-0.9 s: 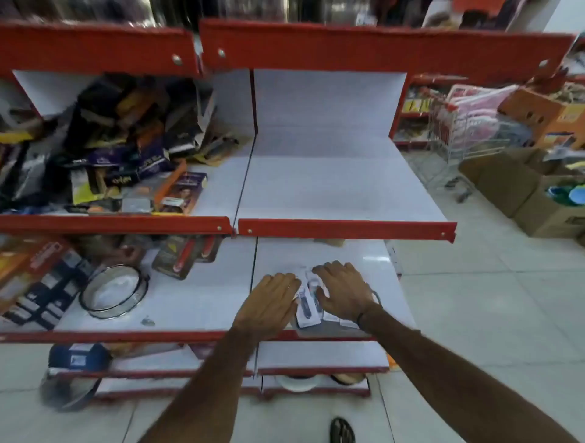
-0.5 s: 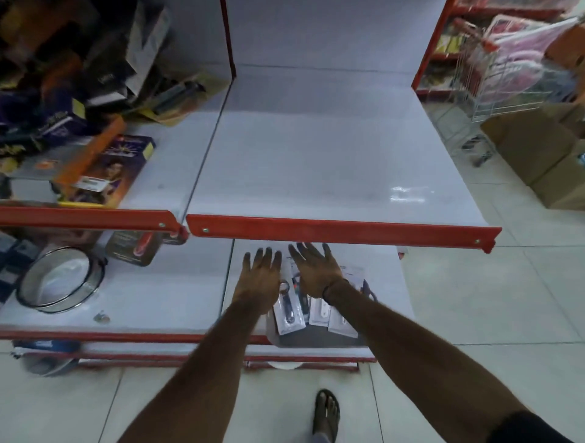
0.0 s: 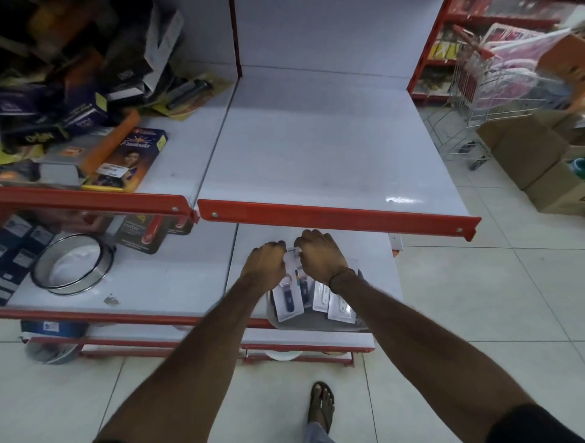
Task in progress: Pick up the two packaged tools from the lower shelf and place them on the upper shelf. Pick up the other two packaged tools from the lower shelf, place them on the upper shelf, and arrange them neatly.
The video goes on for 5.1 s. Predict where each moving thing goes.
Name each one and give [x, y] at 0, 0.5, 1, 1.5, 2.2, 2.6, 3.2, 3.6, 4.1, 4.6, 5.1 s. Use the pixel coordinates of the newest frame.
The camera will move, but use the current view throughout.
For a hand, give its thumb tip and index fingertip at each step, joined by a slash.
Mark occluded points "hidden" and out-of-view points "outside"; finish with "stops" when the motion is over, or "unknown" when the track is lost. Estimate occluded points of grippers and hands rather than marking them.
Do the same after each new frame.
packaged dark-handled bottle opener: [288, 295] [269, 282] [266, 185] [273, 171] [275, 179] stops
packaged dark-handled bottle opener: [306, 288] [312, 283] [335, 196] [319, 169] [315, 181] stops
packaged white-handled bottle opener: [322, 296] [322, 296] [322, 296] [322, 296] [322, 296] [322, 296] [322, 296] [321, 289] [320, 261] [344, 160] [357, 181]
packaged white-handled bottle opener: [342, 306] [342, 306] [342, 306] [342, 306] [342, 306] [342, 306] [342, 306] [343, 294] [355, 270] [414, 167] [401, 180]
left hand: [281, 262]/[282, 254] [264, 252]/[274, 231] [256, 115]/[266, 111] [270, 127]/[280, 123] [262, 152]/[262, 132] [310, 257]/[315, 251] [322, 281]/[322, 255] [319, 261]/[322, 254] [316, 227]/[334, 206] [327, 106]/[342, 102] [350, 143]/[358, 146]
right hand: [307, 256]/[299, 246] [325, 265]/[310, 243] [356, 132]/[339, 125] [328, 121]/[314, 115] [332, 152]/[323, 140] [342, 260]/[340, 259] [350, 270]/[351, 247] [346, 266]/[348, 257] [375, 235]/[365, 223] [439, 104]/[423, 96] [408, 138]/[395, 137]

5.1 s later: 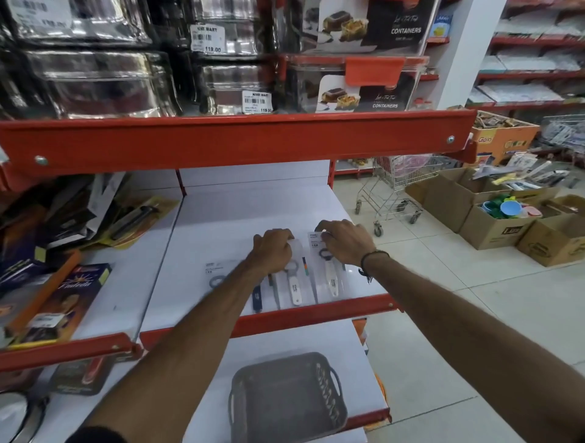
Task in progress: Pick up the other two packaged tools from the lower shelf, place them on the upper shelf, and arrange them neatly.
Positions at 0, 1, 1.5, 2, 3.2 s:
packaged dark-handled bottle opener: [218, 280] [212, 298] stops
packaged white-handled bottle opener: [293, 278] [288, 294] [290, 285] stops
packaged white-handled bottle opener: [329, 270] [323, 284] [323, 284] [323, 284] [319, 281]
left hand: [282, 244]/[290, 244] [210, 300]/[216, 283] [239, 294]/[240, 266] [249, 310]/[249, 283] [289, 304]/[286, 275]
right hand: [327, 234]/[318, 233] [254, 303]/[248, 275] [280, 289]/[271, 252] [292, 300]/[282, 268] [322, 296]/[310, 263]

